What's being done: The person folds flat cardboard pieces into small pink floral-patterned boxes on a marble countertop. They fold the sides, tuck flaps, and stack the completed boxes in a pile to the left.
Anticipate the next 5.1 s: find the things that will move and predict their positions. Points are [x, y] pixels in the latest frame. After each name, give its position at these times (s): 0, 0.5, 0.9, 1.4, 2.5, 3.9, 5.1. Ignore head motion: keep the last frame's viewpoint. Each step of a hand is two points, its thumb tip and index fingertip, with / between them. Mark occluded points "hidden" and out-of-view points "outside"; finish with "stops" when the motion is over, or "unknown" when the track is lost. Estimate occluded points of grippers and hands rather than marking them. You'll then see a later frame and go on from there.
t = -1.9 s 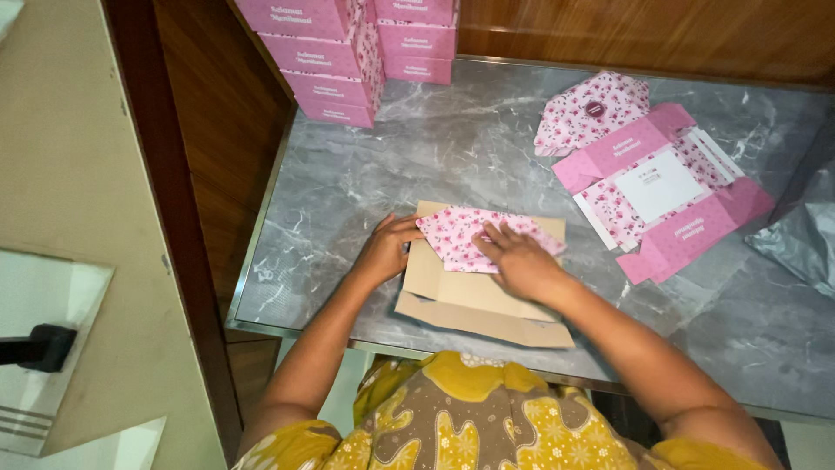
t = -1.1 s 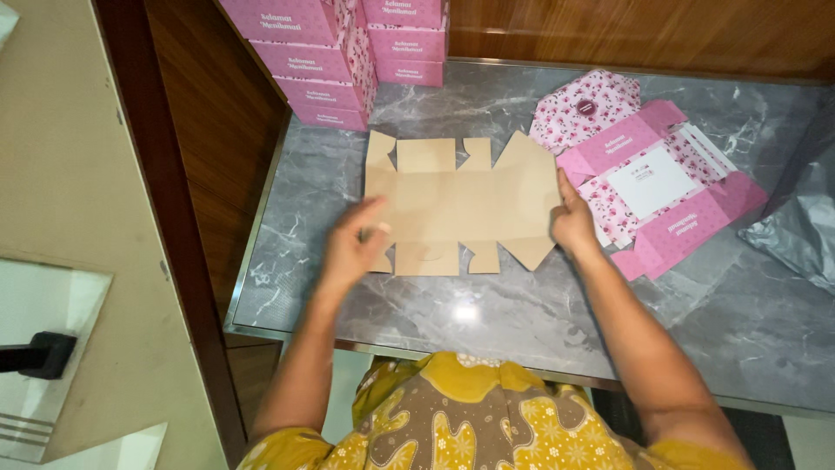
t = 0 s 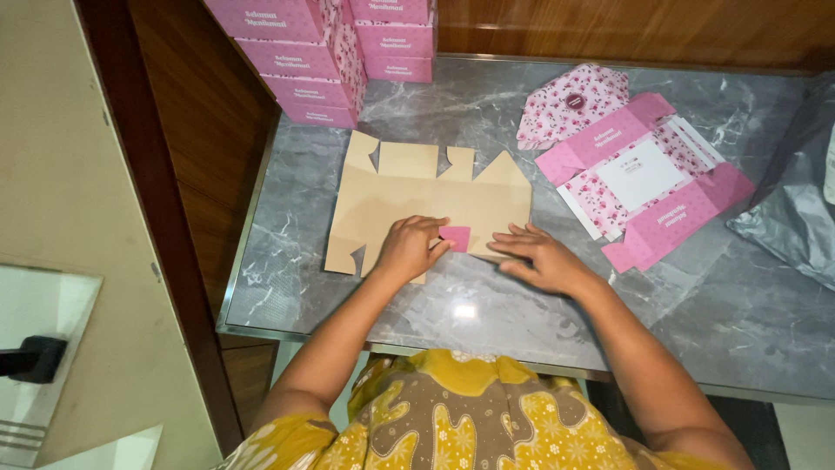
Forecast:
pink floral cardboard box: [428, 209] [435, 208] [447, 191] [433, 171] [451, 194] [453, 214] [460, 220]
left hand: [451, 246]/[444, 231] [446, 258]/[444, 217] [388, 306]/[401, 233] [435, 271]/[427, 246] [402, 220]/[405, 210] [466, 241]/[470, 233] [461, 272]/[469, 256]
right hand: [501, 271]/[491, 246] [505, 235]/[511, 228] [550, 199]/[549, 191] [542, 195]/[582, 160] [461, 292]/[447, 266] [503, 239]/[507, 235] [545, 215]/[551, 184]

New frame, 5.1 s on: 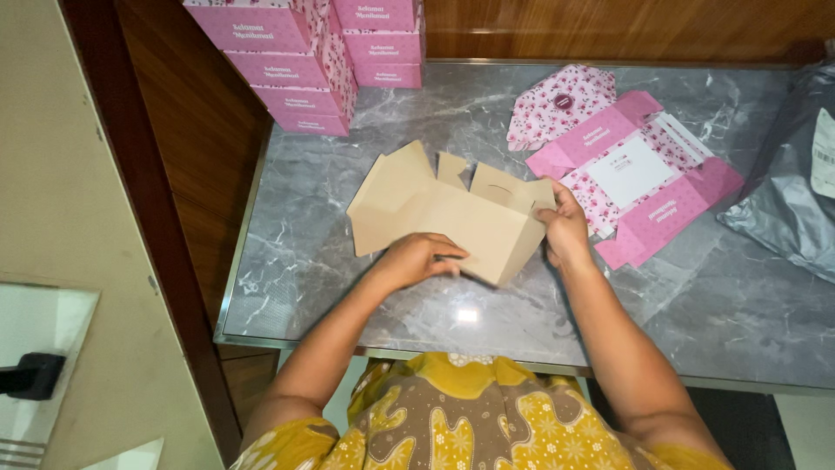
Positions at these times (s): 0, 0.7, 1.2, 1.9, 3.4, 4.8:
pink floral cardboard box: [453, 219] [438, 231] [443, 212] [471, 172] [495, 189] [484, 226]
left hand: [455, 271]/[463, 254] [457, 213]/[464, 213] [476, 215]/[484, 211] [499, 216]/[511, 216] [483, 227]/[480, 207] [440, 254]/[444, 253]
right hand: [536, 211]/[541, 180] [519, 240]/[506, 218] [495, 252]/[487, 233] [487, 256]/[501, 218] [511, 214]/[523, 200] [544, 185]/[536, 157]

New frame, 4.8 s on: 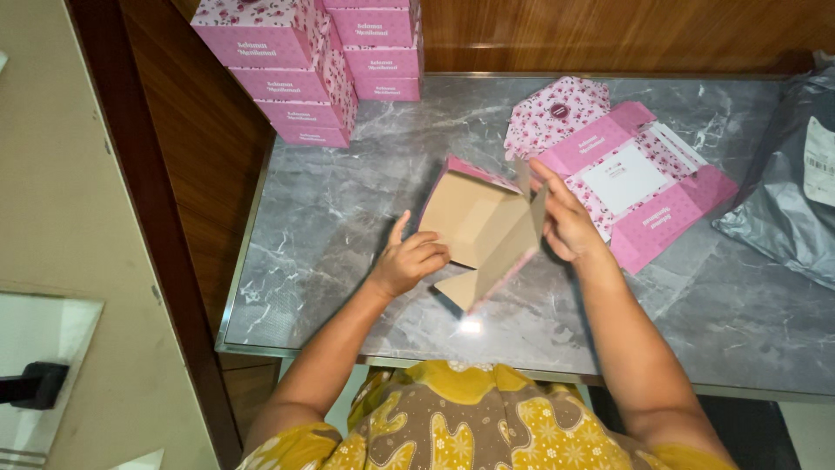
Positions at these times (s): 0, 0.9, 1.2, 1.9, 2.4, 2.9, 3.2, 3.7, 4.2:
pink floral cardboard box: [483, 232] [472, 231] [474, 228] [470, 217] [473, 220] [488, 210] [497, 210] [472, 218] [467, 225]
left hand: [440, 260]/[444, 259] [453, 210]/[463, 205] [460, 210]/[468, 200] [465, 205]/[476, 197] [472, 212]/[488, 211] [474, 225]/[487, 201] [413, 204]/[419, 174] [435, 223]/[413, 194] [433, 221]/[435, 209]
right hand: [542, 191]/[534, 165] [498, 252]/[496, 201] [499, 248]/[502, 206] [501, 251]/[492, 223] [507, 243]/[499, 219] [523, 215]/[530, 194] [543, 226]/[538, 215] [543, 239]/[549, 206] [503, 242]/[513, 212]

